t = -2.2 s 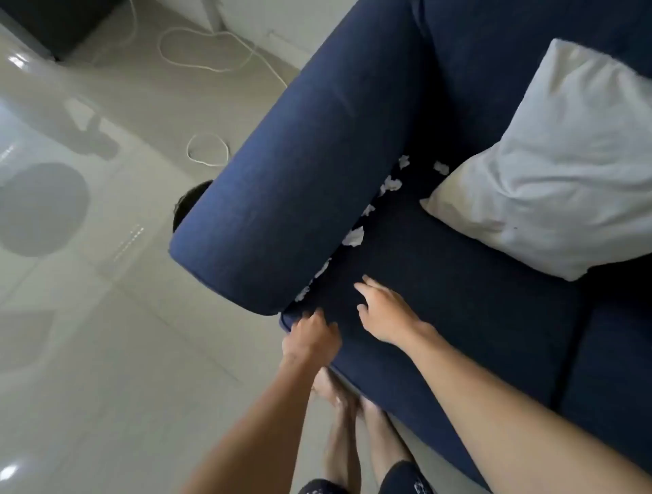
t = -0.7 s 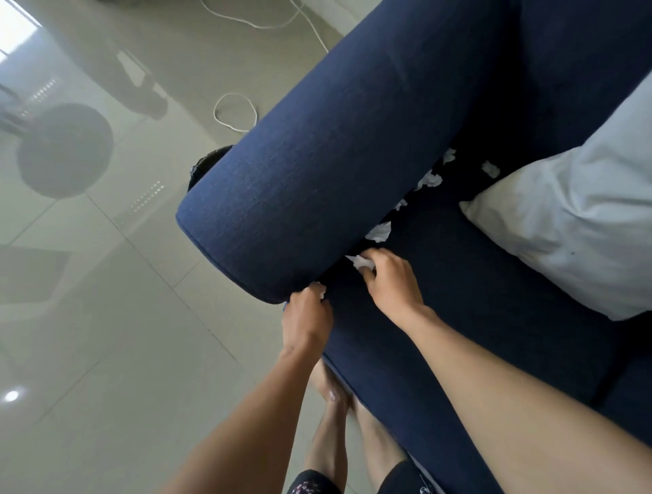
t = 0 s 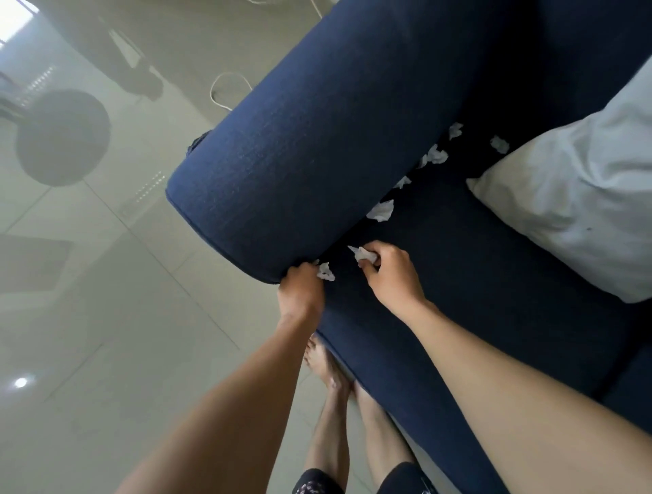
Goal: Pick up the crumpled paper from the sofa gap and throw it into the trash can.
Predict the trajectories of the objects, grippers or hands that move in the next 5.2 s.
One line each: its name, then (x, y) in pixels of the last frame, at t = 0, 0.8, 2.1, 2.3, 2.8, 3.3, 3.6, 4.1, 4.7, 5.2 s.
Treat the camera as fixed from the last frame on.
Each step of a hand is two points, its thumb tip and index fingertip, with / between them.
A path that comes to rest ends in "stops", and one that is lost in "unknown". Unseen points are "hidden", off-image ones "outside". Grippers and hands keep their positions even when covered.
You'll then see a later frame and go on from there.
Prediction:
crumpled white paper: (325, 272) (345, 259) (112, 79) (124, 88) hidden hidden hidden hidden hidden hidden
crumpled white paper: (365, 256) (381, 238) (145, 51) (152, 72) hidden hidden hidden hidden hidden hidden
left hand: (309, 281)/(318, 278) (333, 269)/(334, 285) (107, 83)/(111, 88) (128, 98)/(132, 102) (157, 54)/(164, 73) (403, 23)/(372, 38) (456, 159)/(425, 155) (409, 231)/(386, 207) (395, 218)/(380, 204) (400, 225)/(383, 204)
right hand: (362, 259)/(361, 253) (378, 241)/(375, 240) (163, 58)/(165, 60) (171, 78)/(174, 79) (196, 32)/(217, 34) (471, 18)/outside (501, 165)/(510, 135) (427, 207)/(425, 181) (412, 211)/(401, 177) (421, 210)/(410, 182)

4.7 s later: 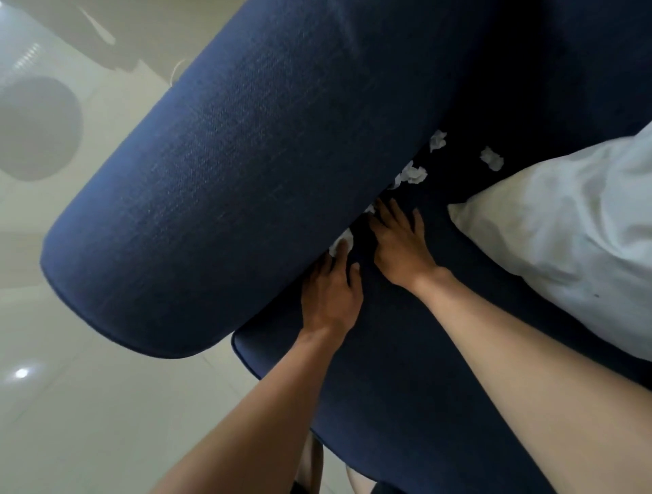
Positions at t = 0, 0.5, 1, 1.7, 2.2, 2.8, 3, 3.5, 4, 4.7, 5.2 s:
crumpled white paper: (342, 241) (344, 246) (368, 205) (42, 35) (52, 104) hidden hidden hidden hidden hidden hidden
crumpled white paper: (371, 208) (370, 220) (420, 174) (101, 33) (63, 128) hidden hidden hidden hidden hidden hidden
crumpled white paper: (411, 175) (411, 175) (411, 175) (411, 175) (411, 175) (411, 175) (411, 175) (411, 175) (411, 175) (439, 177) (430, 64)
crumpled white paper: (438, 141) (438, 141) (438, 141) (438, 141) (438, 141) (438, 141) (438, 141) (438, 141) (438, 141) (467, 121) (511, 16)
left hand: (355, 262)/(342, 237) (360, 272)/(343, 242) (363, 219)/(363, 243) (11, 40)/(8, 5) (40, 117)/(47, 112) outside outside (448, 207)/(437, 179) (425, 184)/(421, 153) (433, 169)/(440, 162) (412, 40)/(426, 37)
right hand: (381, 246)/(368, 203) (387, 250)/(376, 214) (442, 190)/(438, 207) (113, 10)/(108, 12) (79, 98)/(85, 82) outside (488, 6)/outside (486, 147)/(496, 129) (451, 138)/(449, 135) (473, 120)/(467, 118) (513, 9)/(504, 4)

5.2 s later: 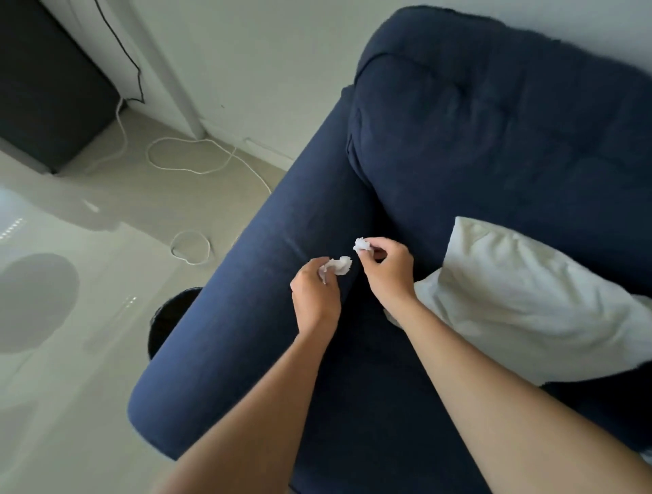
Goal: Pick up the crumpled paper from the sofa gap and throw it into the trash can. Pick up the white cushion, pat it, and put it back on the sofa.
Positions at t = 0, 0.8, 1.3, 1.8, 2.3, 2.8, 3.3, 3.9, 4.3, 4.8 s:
crumpled white paper: (336, 267) (128, 291) (125, 306) hidden hidden hidden hidden hidden hidden hidden
crumpled white paper: (363, 245) (148, 275) (137, 292) hidden hidden hidden hidden hidden hidden hidden
white cushion: (520, 306) (520, 306) (520, 306) (520, 306) (520, 306) (520, 306) (462, 312) (457, 357) (426, 416) (419, 453)
left hand: (324, 266)/(331, 260) (110, 294)/(116, 293) (112, 306)/(110, 308) (146, 266)/(146, 265) (334, 221)/(325, 218) (513, 239)/(498, 207) (524, 333)/(505, 262) (464, 426)/(495, 377) outside/(426, 488) (479, 489)/(468, 434)
right hand: (361, 247)/(358, 243) (144, 275)/(147, 274) (138, 294)/(146, 292) (175, 255)/(180, 244) (367, 214)/(373, 197) (574, 259)/(575, 241) (552, 326)/(580, 294) (524, 467)/(548, 399) outside outside/(539, 474)

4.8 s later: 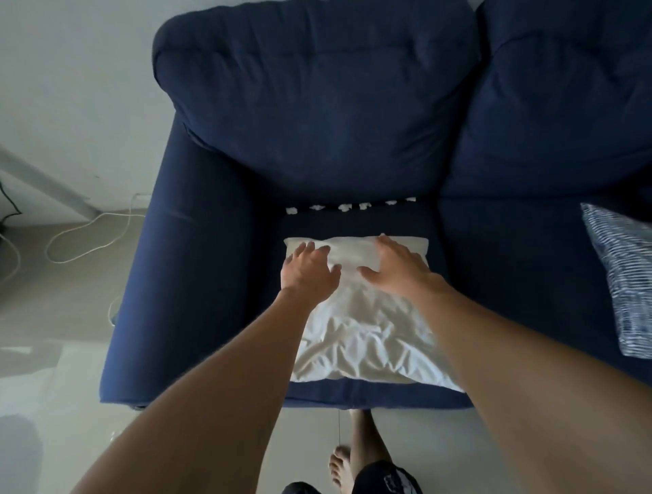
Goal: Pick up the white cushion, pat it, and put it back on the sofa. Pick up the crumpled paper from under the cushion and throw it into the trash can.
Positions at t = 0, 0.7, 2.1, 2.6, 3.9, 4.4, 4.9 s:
crumpled white paper: (291, 211) (291, 211) (284, 206) (254, 193) (57, 352) hidden hidden
crumpled white paper: (318, 208) (318, 208) (311, 204) (283, 183) (68, 337) hidden hidden
left hand: (338, 261)/(327, 243) (297, 211)/(286, 201) (290, 210)/(288, 210) (254, 190)/(247, 181) (43, 348)/(49, 350) (84, 260)/(80, 256) (251, 189)/(242, 181)
right hand: (358, 266)/(375, 239) (314, 201)/(324, 187) (306, 214)/(309, 205) (285, 183)/(283, 179) (69, 319)/(65, 313) (96, 248)/(100, 228) (279, 186)/(286, 172)

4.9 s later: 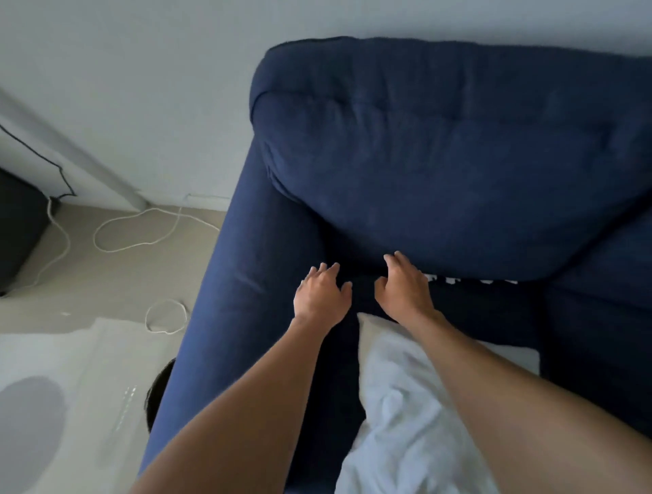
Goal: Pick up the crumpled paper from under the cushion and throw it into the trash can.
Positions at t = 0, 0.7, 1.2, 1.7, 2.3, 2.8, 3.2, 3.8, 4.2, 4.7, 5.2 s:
crumpled white paper: (431, 277) (431, 277) (427, 278) (431, 283) (379, 275) (207, 291) (85, 359) (86, 415) hidden hidden hidden
crumpled white paper: (452, 280) (452, 280) (456, 282) (460, 285) (422, 267) (245, 273) (113, 334) (107, 391) (115, 407) hidden hidden
left hand: (348, 280)/(334, 259) (431, 292)/(430, 275) (435, 286)/(436, 275) (436, 292)/(436, 284) (385, 274)/(378, 263) (206, 293)/(209, 285) (79, 358)/(73, 342) (79, 418)/(86, 411) (92, 419)/(93, 413) (130, 350)/(130, 337) (310, 297)/(304, 275)
right hand: (381, 279)/(389, 256) (450, 300)/(450, 282) (449, 294)/(446, 279) (460, 291)/(457, 287) (420, 269)/(422, 269) (232, 269)/(244, 274) (94, 335)/(117, 334) (98, 392)/(110, 391) (116, 395)/(121, 377) (156, 329)/(167, 309) (344, 285)/(358, 264)

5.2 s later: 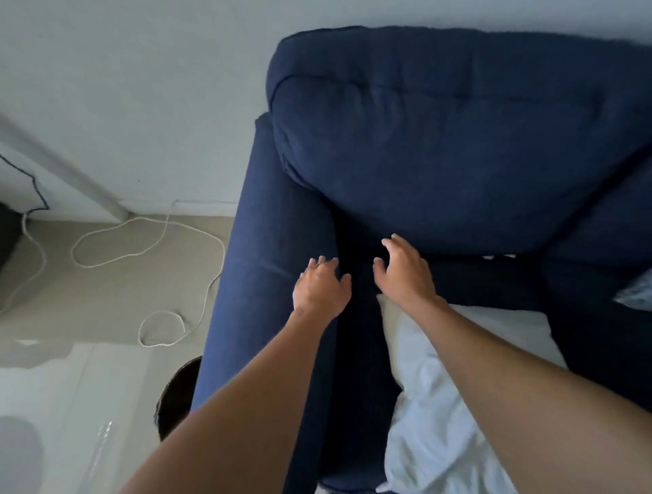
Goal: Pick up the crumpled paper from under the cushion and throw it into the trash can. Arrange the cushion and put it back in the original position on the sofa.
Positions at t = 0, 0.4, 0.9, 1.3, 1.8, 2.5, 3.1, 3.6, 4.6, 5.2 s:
crumpled white paper: (488, 258) (488, 258) (488, 258) hidden hidden (414, 237) (182, 291) (113, 399) hidden hidden
crumpled white paper: (509, 256) (509, 256) (509, 256) hidden hidden (445, 224) (198, 262) (140, 371) hidden hidden
left hand: (347, 272)/(334, 254) (459, 269)/(439, 251) (495, 274)/(482, 258) (499, 268)/(494, 251) (497, 271)/(489, 252) (415, 237)/(414, 234) (182, 288)/(182, 287) (104, 399)/(110, 395) (130, 350)/(125, 347) (282, 273)/(274, 264)
right hand: (378, 258)/(387, 239) (499, 264)/(502, 255) (515, 273)/(515, 265) (514, 271)/(503, 251) (515, 271)/(504, 253) (445, 223)/(440, 221) (192, 258)/(200, 258) (135, 367)/(141, 367) (146, 332)/(154, 311) (304, 257)/(312, 236)

